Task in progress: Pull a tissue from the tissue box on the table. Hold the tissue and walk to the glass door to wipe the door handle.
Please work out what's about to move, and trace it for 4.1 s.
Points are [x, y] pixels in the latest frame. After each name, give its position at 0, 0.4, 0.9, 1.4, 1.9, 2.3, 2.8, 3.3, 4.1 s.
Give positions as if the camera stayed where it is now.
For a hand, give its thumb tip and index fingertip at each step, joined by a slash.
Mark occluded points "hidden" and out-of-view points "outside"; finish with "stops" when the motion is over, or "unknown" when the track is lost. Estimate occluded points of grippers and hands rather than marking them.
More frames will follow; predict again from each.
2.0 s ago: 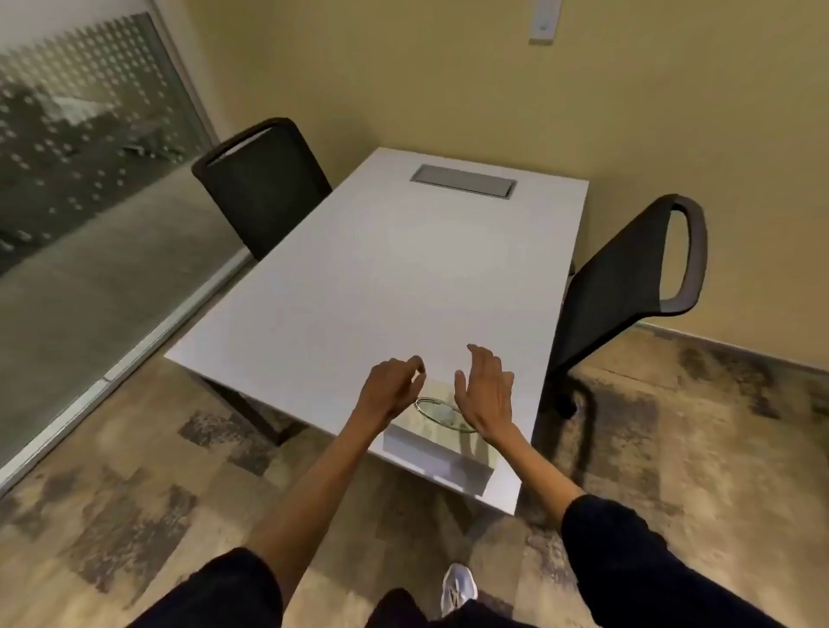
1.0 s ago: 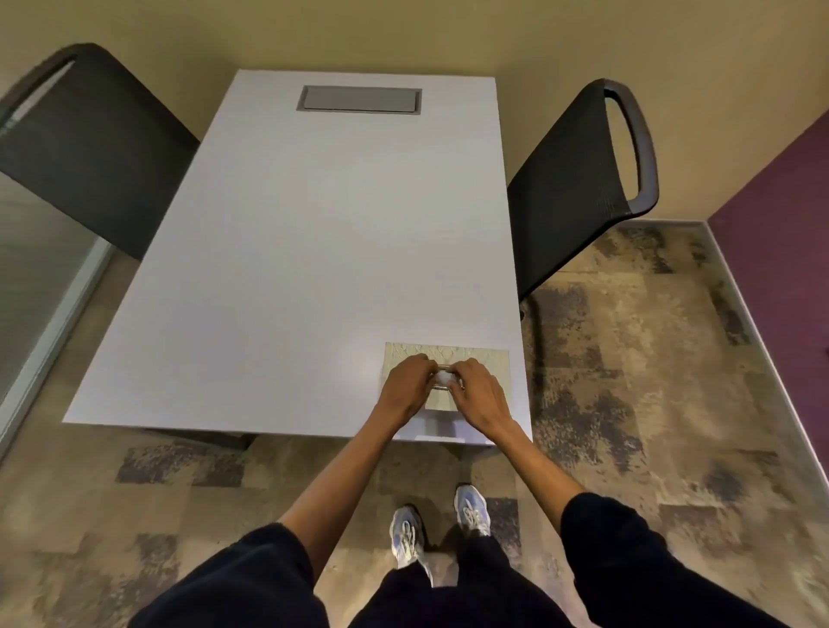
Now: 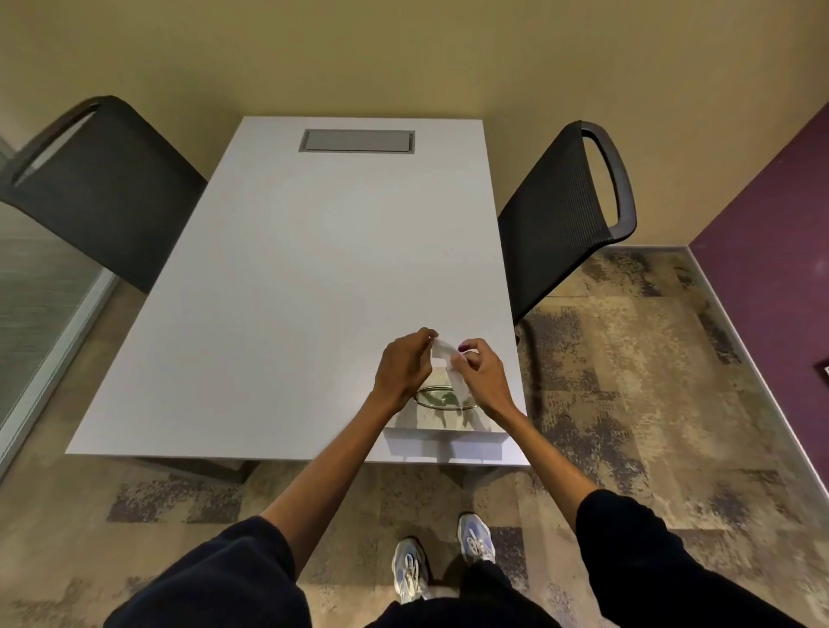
white tissue: [447, 354] [439, 348] [402, 341] [339, 387] [253, 601] outside hidden hidden hidden
left hand: [427, 344]/[433, 337] [414, 341]/[419, 342] [373, 344]/[378, 340] [310, 410]/[311, 399] outside outside unknown
right hand: [454, 355]/[459, 347] [460, 349]/[457, 346] [423, 336]/[421, 330] [354, 365]/[350, 365] [255, 569]/[251, 557] outside unknown

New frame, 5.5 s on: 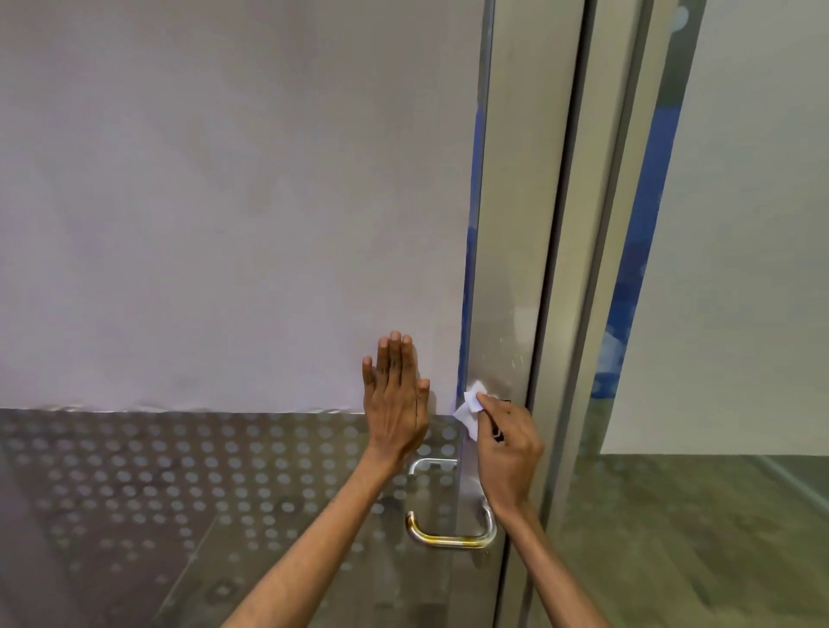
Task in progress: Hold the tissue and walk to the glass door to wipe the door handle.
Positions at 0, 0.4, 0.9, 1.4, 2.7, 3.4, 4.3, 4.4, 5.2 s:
white tissue: [471, 407] [469, 407] [469, 401] [468, 418] [465, 451] [462, 440] [472, 410] [469, 411] [470, 421]
right hand: [481, 415]/[482, 396] [476, 413]/[474, 389] [475, 420]/[469, 398] [484, 430]/[474, 409] [483, 460]/[468, 442] [477, 452]/[464, 436] [477, 418]/[481, 411] [479, 420]/[479, 414] [483, 420]/[481, 428]

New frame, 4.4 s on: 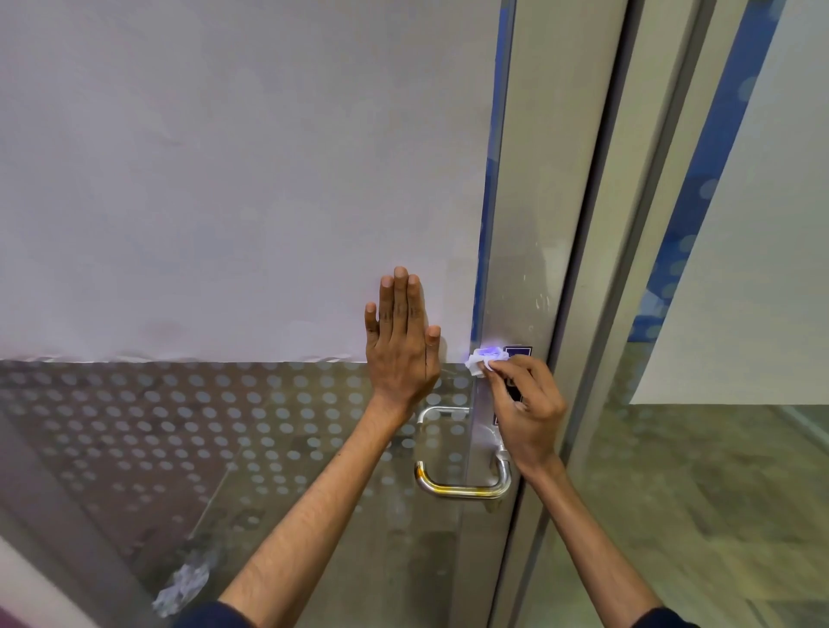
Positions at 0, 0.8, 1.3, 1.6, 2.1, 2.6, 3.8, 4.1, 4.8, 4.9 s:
white tissue: [484, 359] [485, 370] [482, 392] [479, 410] [486, 343] [473, 402] [496, 470] [494, 479] [445, 494] [434, 493]
right hand: [495, 369]/[496, 362] [501, 369]/[497, 377] [497, 395]/[496, 404] [493, 417]/[492, 419] [502, 349]/[496, 351] [487, 405]/[483, 407] [499, 466]/[498, 453] [497, 478]/[500, 470] [450, 489]/[444, 474] [439, 486]/[432, 473]

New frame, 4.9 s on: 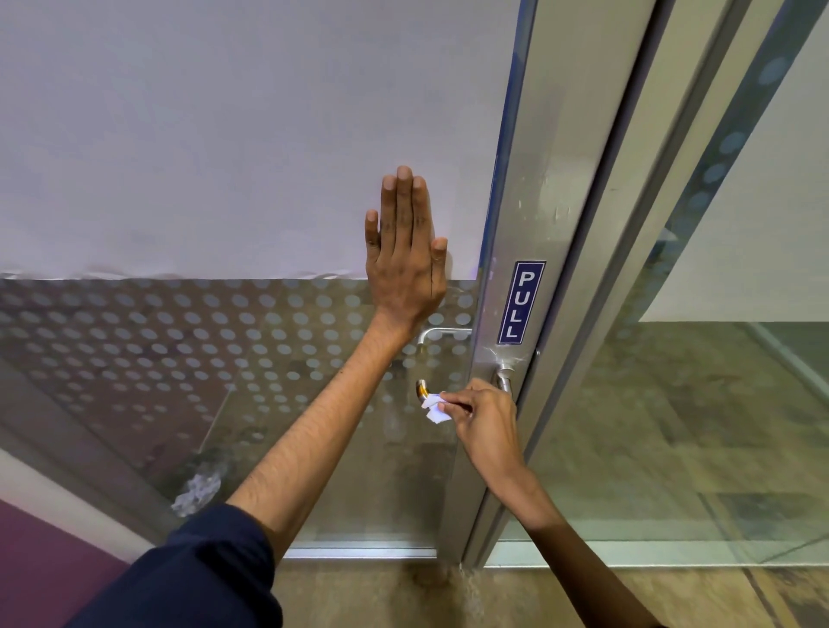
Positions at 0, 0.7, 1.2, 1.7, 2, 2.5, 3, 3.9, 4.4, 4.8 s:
white tissue: [437, 408] [443, 412] [483, 404] [440, 407] [431, 408] [508, 397] [447, 411] [443, 414] [510, 398] [512, 425]
right hand: [442, 402]/[434, 390] [450, 417]/[439, 405] [489, 398]/[476, 392] [446, 406]/[443, 394] [436, 414]/[433, 399] [519, 401]/[502, 389] [449, 413]/[447, 396] [450, 419]/[434, 409] [515, 404]/[502, 392] [512, 422]/[508, 410]

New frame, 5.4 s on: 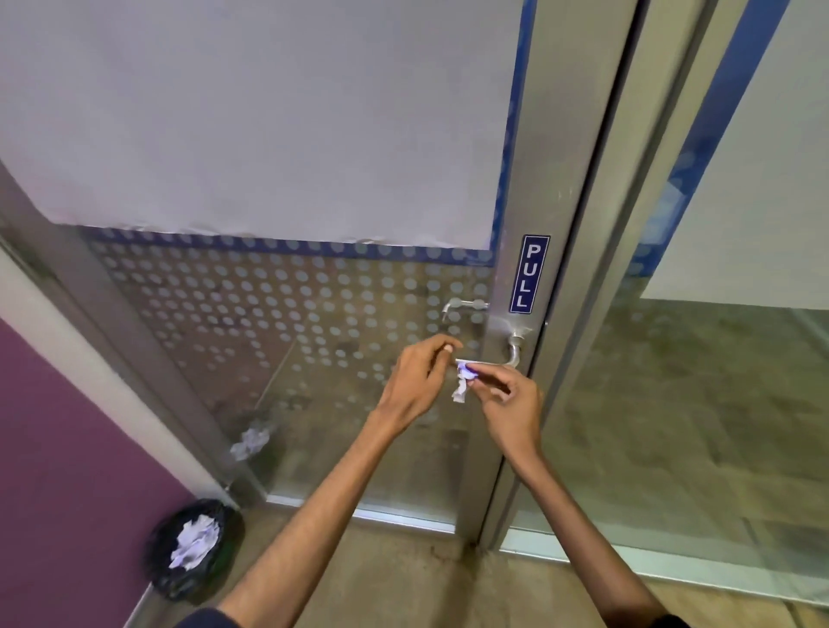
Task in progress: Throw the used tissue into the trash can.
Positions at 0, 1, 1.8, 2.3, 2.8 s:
white tissue: [464, 378] [254, 455] [65, 500] [67, 477] [93, 492]
left hand: [446, 346]/[459, 347] [229, 455]/[237, 446] [17, 539]/[13, 530] [45, 496]/[48, 495] [65, 509]/[69, 496]
right hand: [471, 382]/[466, 362] [269, 453]/[259, 446] [97, 486]/[96, 475] [68, 467]/[80, 466] [110, 477]/[120, 467]

